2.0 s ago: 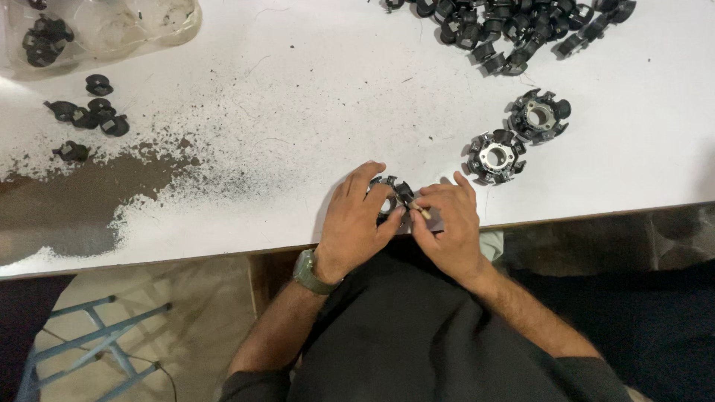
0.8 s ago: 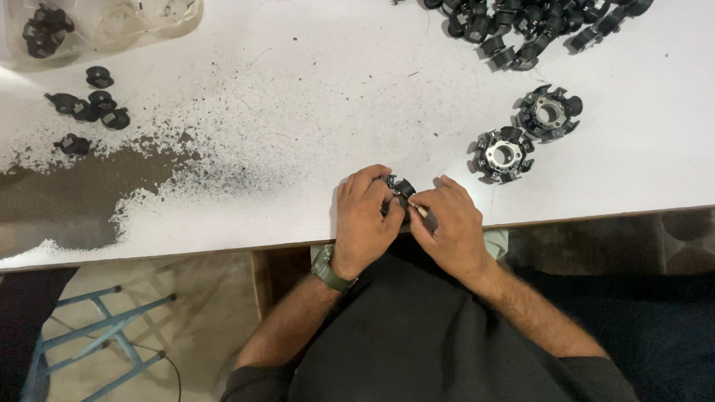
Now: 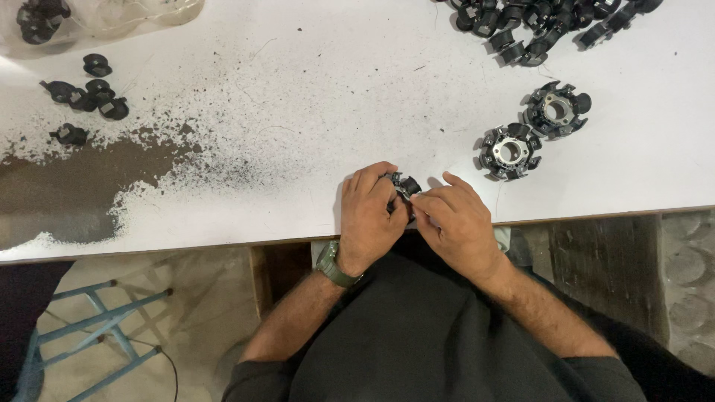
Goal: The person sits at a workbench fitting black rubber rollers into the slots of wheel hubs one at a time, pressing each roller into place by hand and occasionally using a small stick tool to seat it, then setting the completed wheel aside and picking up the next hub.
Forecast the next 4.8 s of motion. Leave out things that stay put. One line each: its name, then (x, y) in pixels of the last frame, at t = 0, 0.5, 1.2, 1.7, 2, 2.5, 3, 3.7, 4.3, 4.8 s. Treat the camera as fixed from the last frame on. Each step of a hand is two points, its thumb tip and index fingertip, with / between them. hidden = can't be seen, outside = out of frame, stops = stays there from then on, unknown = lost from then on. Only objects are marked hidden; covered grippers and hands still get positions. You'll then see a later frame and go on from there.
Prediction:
black wheel hub with metal centre: (398, 197) (395, 200) (402, 198) (409, 201) (409, 201) (407, 201) (410, 198) (544, 145) (703, 44) (703, 44)
small blade tool with cream handle: (416, 202) (429, 203) (432, 196) (428, 209) (429, 208) (429, 212) (427, 205) (619, 175) (650, 170) (565, 147)
small black roller: (69, 135) (69, 135) (69, 135) (69, 135) (69, 135) (69, 135) (69, 135) (69, 135) (69, 135) (178, 148)
left hand: (399, 197)/(394, 200) (391, 192)/(383, 187) (388, 200)/(390, 190) (396, 195)/(394, 184) (395, 194)/(392, 186) (389, 196)/(389, 190) (389, 191)/(386, 181) (533, 182)/(565, 109) (517, 213)/(535, 159) (88, 66)/(26, 44)
right hand: (416, 207)/(414, 199) (423, 201)/(425, 192) (422, 197)/(425, 186) (417, 211)/(419, 198) (415, 209)/(419, 196) (415, 208)/(420, 198) (419, 204)/(420, 190) (614, 183)/(636, 178) (640, 181)/(666, 172) (565, 157)/(584, 149)

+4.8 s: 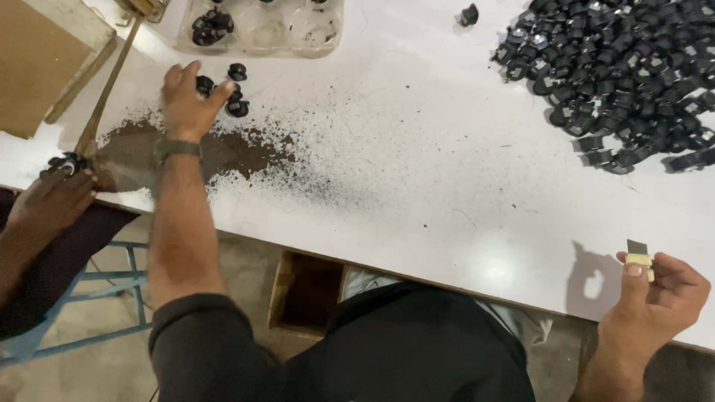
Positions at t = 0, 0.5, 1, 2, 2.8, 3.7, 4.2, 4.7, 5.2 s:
small blade tool with cream handle: (638, 259) (579, 254) (572, 268) (491, 252) (480, 289) (477, 284) (472, 281) (504, 261) (495, 255)
small black roller: (280, 154) (358, 188) (439, 225) (473, 265) (468, 264) stops
left hand: (240, 74)/(204, 47) (421, 182)/(418, 163) (433, 242)/(437, 215) (448, 281)/(482, 266) (457, 271)/(458, 264) (456, 269)/(457, 265) (454, 271)/(455, 267) (451, 263)/(464, 234) (455, 266)/(462, 243)
right hand: (635, 268)/(658, 266) (580, 258)/(599, 254) (575, 279)/(579, 273) (469, 277)/(488, 261) (473, 293)/(486, 285) (470, 286)/(478, 282) (467, 287)/(472, 285) (488, 280)/(493, 264) (467, 275)/(482, 259)

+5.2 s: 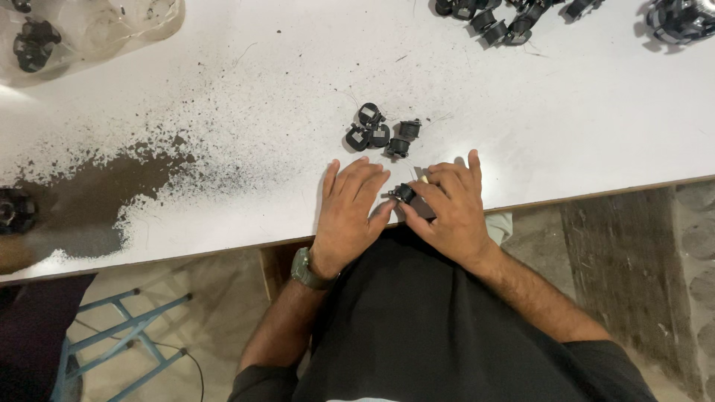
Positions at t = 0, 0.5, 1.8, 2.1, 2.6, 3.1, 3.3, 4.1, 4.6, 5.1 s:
small blade tool with cream handle: (423, 178) (422, 179) (417, 219) (412, 213) (454, 185) (423, 174) (413, 177) (413, 217) (411, 217) (404, 216)
small black roller: (402, 194) (402, 195) (402, 200) (402, 199) (442, 162) (470, 135) stops
small black roller: (398, 147) (398, 147) (398, 147) (398, 147) (399, 146) (391, 193) stops
left hand: (388, 204)/(385, 179) (384, 202)/(384, 199) (389, 210)/(383, 206) (387, 209)/(381, 207) (386, 178)/(394, 152) (389, 204)/(393, 180) (385, 209)/(393, 179) (382, 208)/(378, 204) (388, 208)/(387, 201) (383, 206)/(381, 202)
right hand: (405, 207)/(412, 186) (404, 209)/(413, 187) (409, 217)/(411, 209) (409, 218)/(410, 212) (444, 181)/(444, 173) (408, 212)/(415, 184) (400, 206)/(407, 186) (406, 217)/(407, 209) (403, 215)/(402, 206) (406, 218)/(403, 214)

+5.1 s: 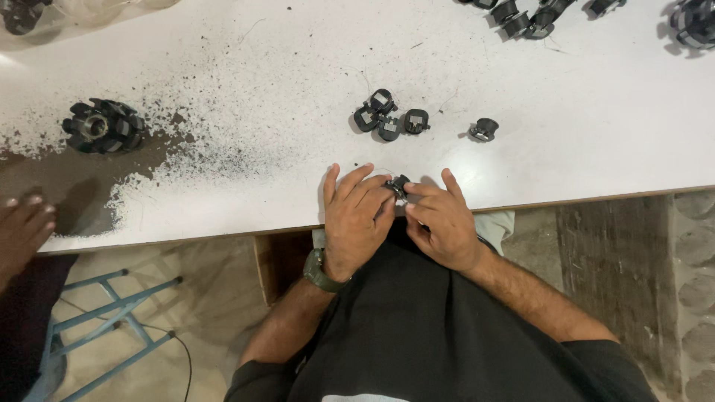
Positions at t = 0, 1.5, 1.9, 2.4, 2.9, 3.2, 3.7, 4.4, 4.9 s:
small blade tool with cream handle: (411, 210) hidden hidden (424, 174) (422, 176) (429, 172) (426, 219) (457, 176) (419, 176)
small black roller: (398, 186) (406, 189) (404, 190) (407, 190) (406, 194) (409, 193) (414, 193) (472, 137) (472, 137)
small black roller: (390, 128) (390, 128) (390, 128) (390, 128) (390, 128) (390, 128) (390, 128) (388, 129) (397, 196)
left hand: (390, 198)/(388, 194) (310, 137)/(280, 99) (378, 199)/(381, 166) (390, 200)/(391, 190) (394, 191)/(393, 185) (393, 196)/(389, 190) (400, 203)/(394, 199) (407, 144)/(370, 130) (404, 209)/(391, 185)
right hand: (412, 212)/(411, 208) (409, 204)/(416, 181) (406, 203)/(416, 181) (407, 207)/(417, 184) (407, 209)/(415, 187) (413, 208)/(419, 183) (418, 215)/(420, 210) (459, 186)/(452, 179) (411, 216)/(409, 185)

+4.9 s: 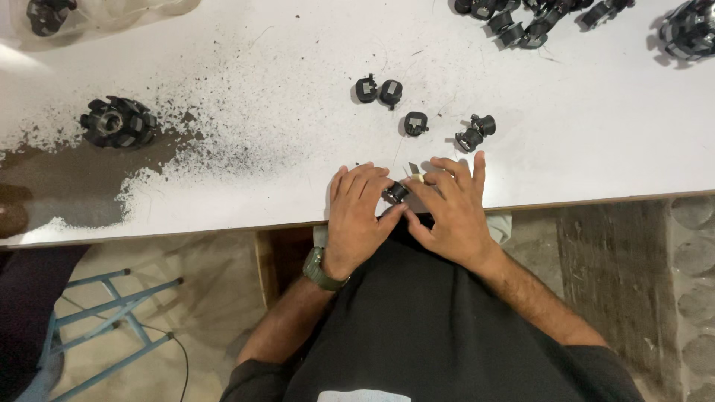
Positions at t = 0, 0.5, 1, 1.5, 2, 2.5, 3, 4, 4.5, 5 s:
small blade tool with cream handle: (417, 175) (417, 176) (417, 216) (414, 217) (408, 211) (403, 210) (419, 173) (414, 182) (417, 180) (411, 219)
left hand: (402, 207)/(390, 183) (388, 208)/(387, 199) (388, 202)/(386, 194) (391, 207)/(391, 202) (387, 204)/(387, 202) (384, 205)/(387, 199) (385, 203)/(378, 174) (379, 206)/(376, 204) (379, 203)/(375, 202) (383, 209)/(380, 206)
right hand: (409, 214)/(407, 183) (405, 205)/(408, 182) (410, 217)/(412, 207) (407, 215)/(408, 208) (408, 216)/(410, 211) (408, 215)/(401, 212) (401, 208)/(412, 180) (399, 216)/(404, 191) (401, 215)/(406, 190) (405, 219)/(404, 212)

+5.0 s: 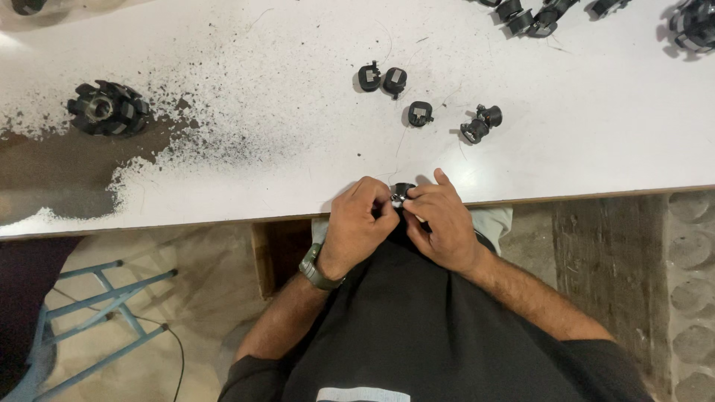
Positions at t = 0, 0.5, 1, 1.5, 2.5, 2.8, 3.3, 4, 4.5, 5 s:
small blade tool with cream handle: (414, 212) (476, 157) (438, 164) (422, 174) (418, 168) (424, 168) (428, 203) (422, 211) (421, 212) (410, 204)
small black roller: (402, 194) (469, 141) (479, 132) stops
small black roller: (420, 113) (420, 113) (407, 180) (403, 192) stops
left hand: (386, 202)/(383, 199) (400, 143)/(428, 110) (416, 189)/(404, 169) (407, 193)/(397, 192) (400, 199)/(399, 191) (386, 205)/(386, 199) (403, 203)/(396, 192) (392, 198)/(393, 196) stops
right hand: (407, 212)/(407, 205) (473, 156)/(475, 146) (424, 199)/(428, 174) (411, 205)/(415, 184) (402, 204)/(411, 180) (401, 198)/(417, 179) (426, 207)/(434, 196) (412, 209)/(414, 200) (412, 209)/(414, 201) (412, 206)/(408, 204)

